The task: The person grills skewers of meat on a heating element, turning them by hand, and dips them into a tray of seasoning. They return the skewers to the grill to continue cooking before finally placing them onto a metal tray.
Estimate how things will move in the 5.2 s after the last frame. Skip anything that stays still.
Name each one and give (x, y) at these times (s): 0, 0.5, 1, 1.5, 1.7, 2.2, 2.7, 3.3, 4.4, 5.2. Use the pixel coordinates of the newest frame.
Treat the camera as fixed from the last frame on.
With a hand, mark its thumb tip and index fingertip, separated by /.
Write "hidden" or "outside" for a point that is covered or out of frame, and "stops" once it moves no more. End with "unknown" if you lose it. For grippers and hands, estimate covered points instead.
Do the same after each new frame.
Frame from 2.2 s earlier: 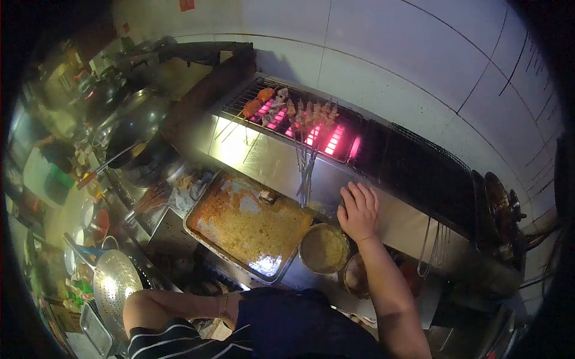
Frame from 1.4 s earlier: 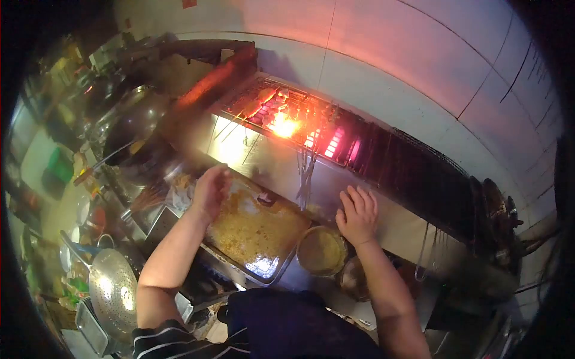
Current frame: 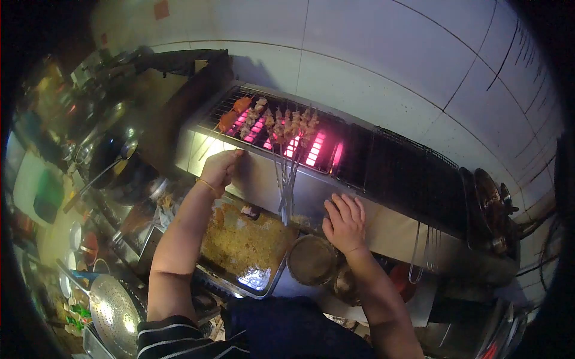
left hand: (237, 154)/(242, 154) (210, 147)/(214, 152) (210, 147)/(207, 136) (212, 136)/(221, 138) (206, 133)/(220, 137) (191, 189)/(194, 194) (244, 314)/(244, 312) (234, 345)/(240, 326) (237, 328)/(245, 310) (239, 328)/(247, 308)

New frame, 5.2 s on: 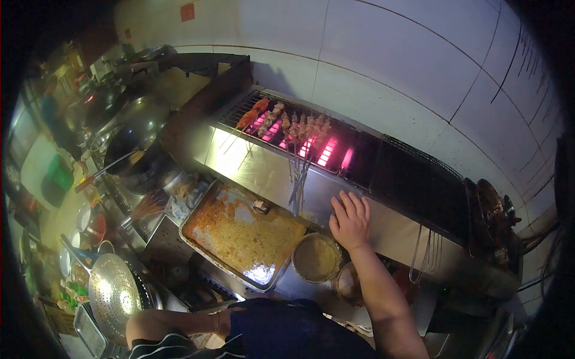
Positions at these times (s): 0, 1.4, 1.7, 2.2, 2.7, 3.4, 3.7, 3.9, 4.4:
bunch of metal meat skewers: (304, 129) (304, 129) (304, 129) (304, 129) (304, 129) (307, 132) (310, 133) (313, 133) (325, 125)
left hand: (238, 320)/(249, 301) (242, 320)/(254, 301) (243, 321)/(255, 302) (246, 326)/(258, 306) (250, 296)/(257, 275) (306, 180)/(293, 173) (296, 186)/(284, 179) (286, 181)/(277, 175) (312, 181)/(325, 184)
right hand: (336, 215)/(336, 198) (336, 216)/(335, 200) (336, 217)/(335, 199) (336, 218)/(336, 205) (338, 220)/(337, 208) (342, 220)/(342, 210) (339, 217)/(339, 208) stops

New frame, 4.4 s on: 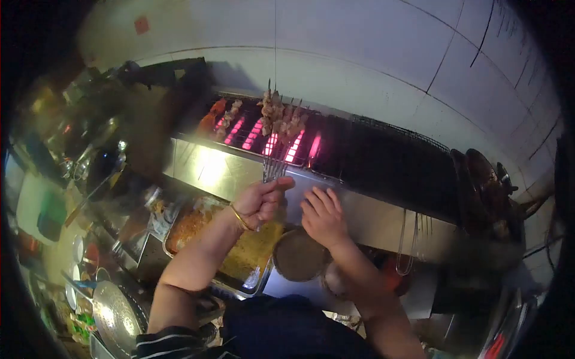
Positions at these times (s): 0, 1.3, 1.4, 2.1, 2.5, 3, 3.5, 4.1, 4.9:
bunch of metal meat skewers: (282, 118) (272, 123) stops
left hand: (274, 181)/(289, 181) (277, 254)/(283, 268) (292, 279)/(290, 288) (303, 327)/(291, 325) (296, 316)/(287, 314) (191, 162)/(185, 143) (182, 144)/(189, 141) (202, 156)/(199, 150) (221, 155)/(225, 158)

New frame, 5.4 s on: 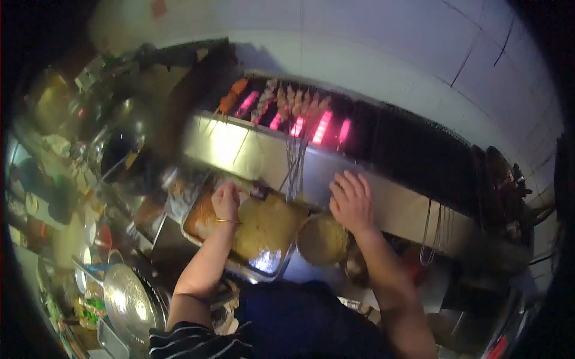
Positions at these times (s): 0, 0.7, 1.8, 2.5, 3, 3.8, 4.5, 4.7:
left hand: (230, 180)/(237, 189) (241, 273)/(233, 269) (218, 290)/(214, 287) (218, 292)/(216, 291) (218, 292)/(216, 292) (221, 293)/(218, 292) (187, 219)/(186, 219) (203, 154)/(194, 136)

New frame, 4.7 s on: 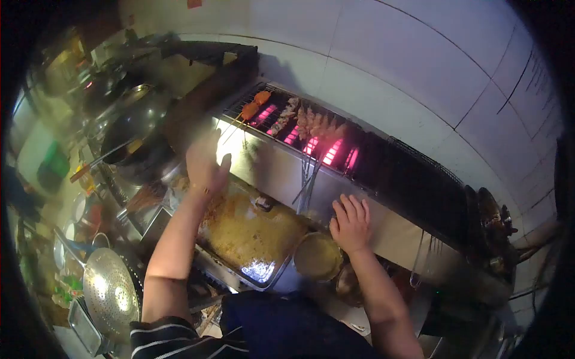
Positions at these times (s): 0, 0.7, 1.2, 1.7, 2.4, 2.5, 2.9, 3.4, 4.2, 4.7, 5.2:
bunch of metal meat skewers: (319, 127) (319, 127) (319, 127) (319, 127) (319, 127) (319, 127) (319, 127) (319, 129) (324, 114) (319, 125) (319, 125)
left hand: (224, 155)/(218, 136) (236, 128)/(244, 127) (249, 133)/(246, 122) (267, 143)/(267, 141) (236, 151)/(246, 158) (238, 175)/(245, 181) (288, 182)/(277, 175) (323, 181)/(311, 176) (314, 175)/(325, 174) (311, 172)/(329, 170) (296, 171)/(319, 183)

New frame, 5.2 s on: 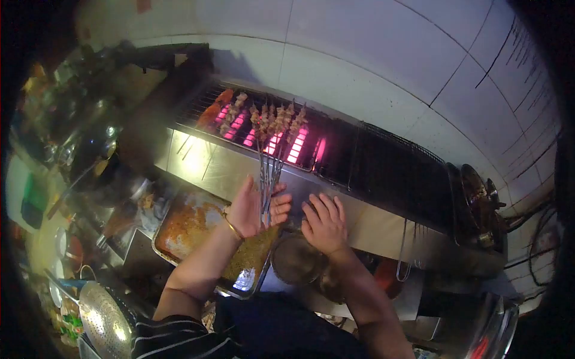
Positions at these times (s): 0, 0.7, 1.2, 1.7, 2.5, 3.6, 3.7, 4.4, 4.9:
left hand: (256, 177)/(284, 186) (308, 322)/(291, 323) (302, 327)/(287, 329) (301, 327)/(286, 332) (303, 325)/(288, 329) (303, 324)/(290, 329) (303, 325)/(290, 329) (302, 323)/(290, 327) (184, 146)/(181, 135)

